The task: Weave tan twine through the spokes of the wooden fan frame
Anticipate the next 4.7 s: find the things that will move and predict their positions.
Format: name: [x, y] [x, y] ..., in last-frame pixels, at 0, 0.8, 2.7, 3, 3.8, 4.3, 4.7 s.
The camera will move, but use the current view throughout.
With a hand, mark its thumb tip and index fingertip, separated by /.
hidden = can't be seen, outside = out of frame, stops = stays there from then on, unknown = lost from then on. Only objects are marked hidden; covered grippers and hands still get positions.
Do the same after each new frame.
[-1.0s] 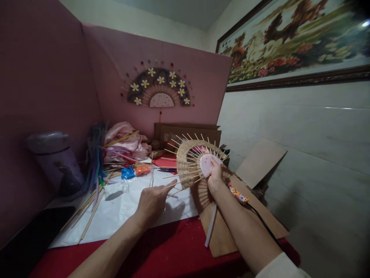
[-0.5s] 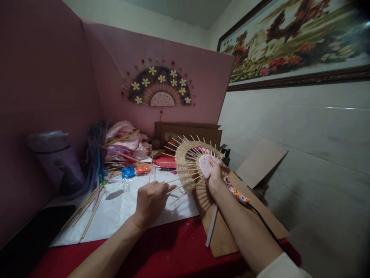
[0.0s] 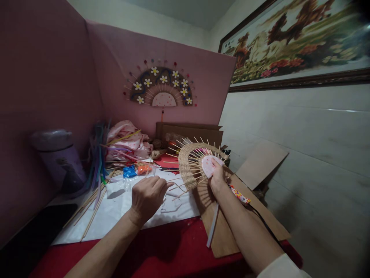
left hand: [170, 184]/[163, 189] [168, 180]/[167, 183] [162, 178]/[158, 179] [166, 179]/[161, 185] [173, 185]/[172, 190] [169, 181]/[166, 186] [166, 179]/[156, 189]

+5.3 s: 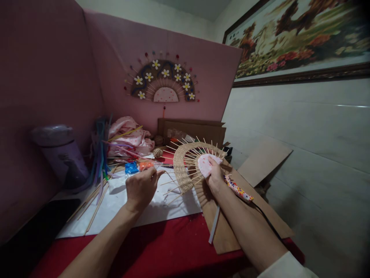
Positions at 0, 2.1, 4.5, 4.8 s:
wooden fan frame with woven twine and pink center: [199, 161] [175, 156] [194, 147] [200, 149]
left hand: [163, 172]/[152, 179] [165, 179]/[167, 177] unknown
right hand: [208, 157]/[208, 157] [191, 163]/[188, 158] [195, 158]/[186, 158] [198, 158]/[191, 156]

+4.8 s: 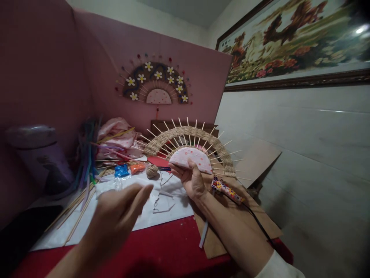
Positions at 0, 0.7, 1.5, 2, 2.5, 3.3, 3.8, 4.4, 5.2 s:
wooden fan frame with woven twine and pink center: [191, 151] [204, 150] [206, 151] [205, 151] [204, 153] stops
ball of tan twine: [152, 171] [153, 174] [153, 176] [155, 168] [156, 178] [156, 180] [160, 182] [160, 181] hidden
right hand: [190, 160]/[183, 158] [197, 158]/[189, 155] [199, 157]/[193, 154] [197, 158]/[191, 156] stops

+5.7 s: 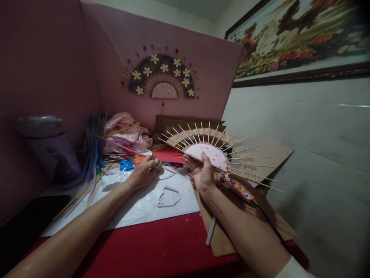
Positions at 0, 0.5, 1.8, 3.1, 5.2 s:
ball of tan twine: hidden [162, 170] [163, 170] [157, 182] hidden

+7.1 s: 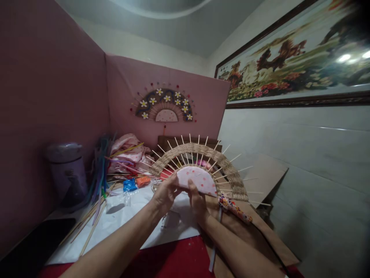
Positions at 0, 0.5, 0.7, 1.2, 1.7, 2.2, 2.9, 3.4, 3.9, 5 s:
wooden fan frame with woven twine and pink center: [197, 169] [178, 201] [163, 205] [151, 216] [158, 220] [158, 219] [155, 216] [152, 215] [152, 214] [149, 215]
left hand: [176, 174]/[183, 174] [163, 165]/[169, 165] [158, 168]/[164, 167] [159, 176]/[163, 177] [165, 180]/[171, 182] [165, 180]/[170, 182] unknown

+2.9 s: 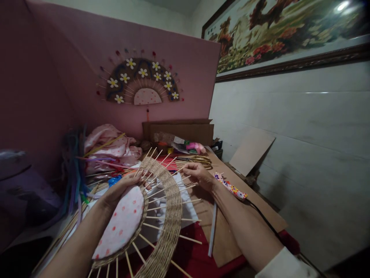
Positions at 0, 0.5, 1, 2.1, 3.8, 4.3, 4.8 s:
wooden fan frame with woven twine and pink center: [144, 220] [142, 218] [141, 218] [139, 217] hidden [139, 213] [138, 213]
right hand: [184, 171]/[182, 172] [185, 168]/[187, 171] [183, 180]/[177, 176] [182, 179]/[178, 176] [180, 184]/[177, 183] stops

